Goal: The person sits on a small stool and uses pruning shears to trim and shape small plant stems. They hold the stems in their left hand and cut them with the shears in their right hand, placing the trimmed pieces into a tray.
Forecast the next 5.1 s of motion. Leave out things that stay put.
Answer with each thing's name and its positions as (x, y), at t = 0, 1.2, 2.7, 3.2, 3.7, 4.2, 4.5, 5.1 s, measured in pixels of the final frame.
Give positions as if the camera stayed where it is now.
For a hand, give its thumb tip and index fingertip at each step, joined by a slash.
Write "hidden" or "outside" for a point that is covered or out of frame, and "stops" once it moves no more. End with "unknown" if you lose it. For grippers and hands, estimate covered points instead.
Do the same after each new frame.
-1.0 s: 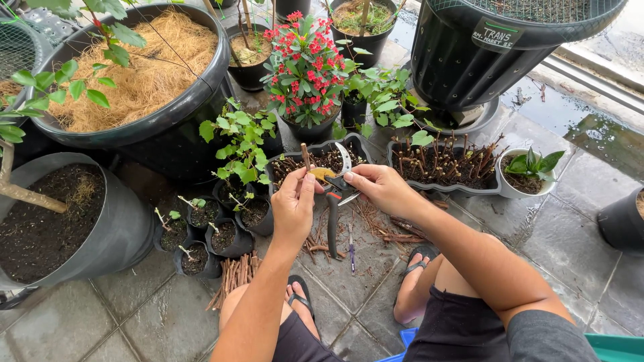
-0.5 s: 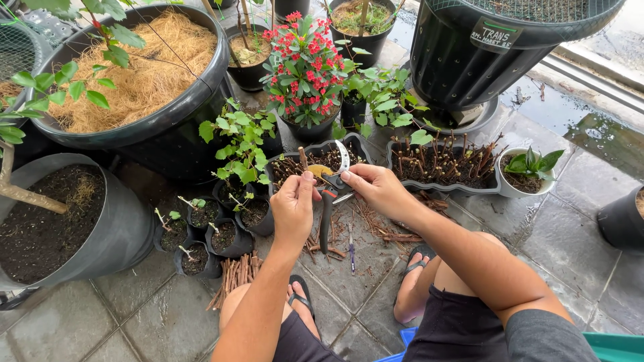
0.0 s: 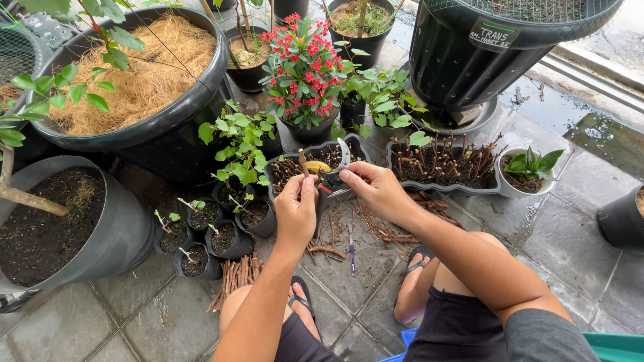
brown woody stem cutting: (305, 169) (313, 168) (302, 157) (308, 159) (310, 158) (310, 158) (312, 157) (316, 160)
left hand: (308, 179)/(318, 183) (314, 173)/(325, 192) (306, 181)/(313, 164) (313, 186)/(324, 169) (313, 185)/(325, 170) (314, 193)/(320, 162) (314, 190)/(322, 165) (313, 176)/(326, 192)

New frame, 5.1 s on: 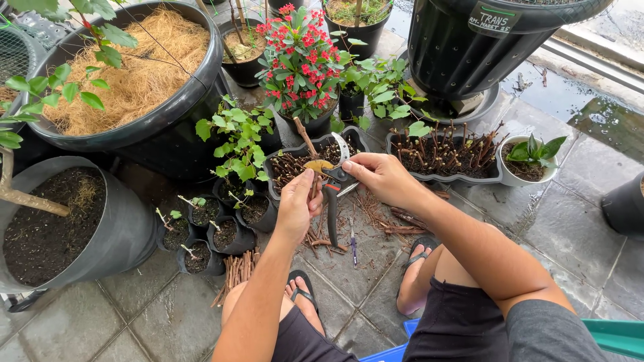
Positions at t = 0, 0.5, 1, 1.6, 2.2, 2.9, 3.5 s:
left hand: (310, 169)/(324, 185) (309, 179)/(317, 160) (306, 166)/(320, 184) (310, 184)/(314, 158) (309, 177)/(312, 155) (312, 172)/(326, 183) (308, 174)/(321, 188)

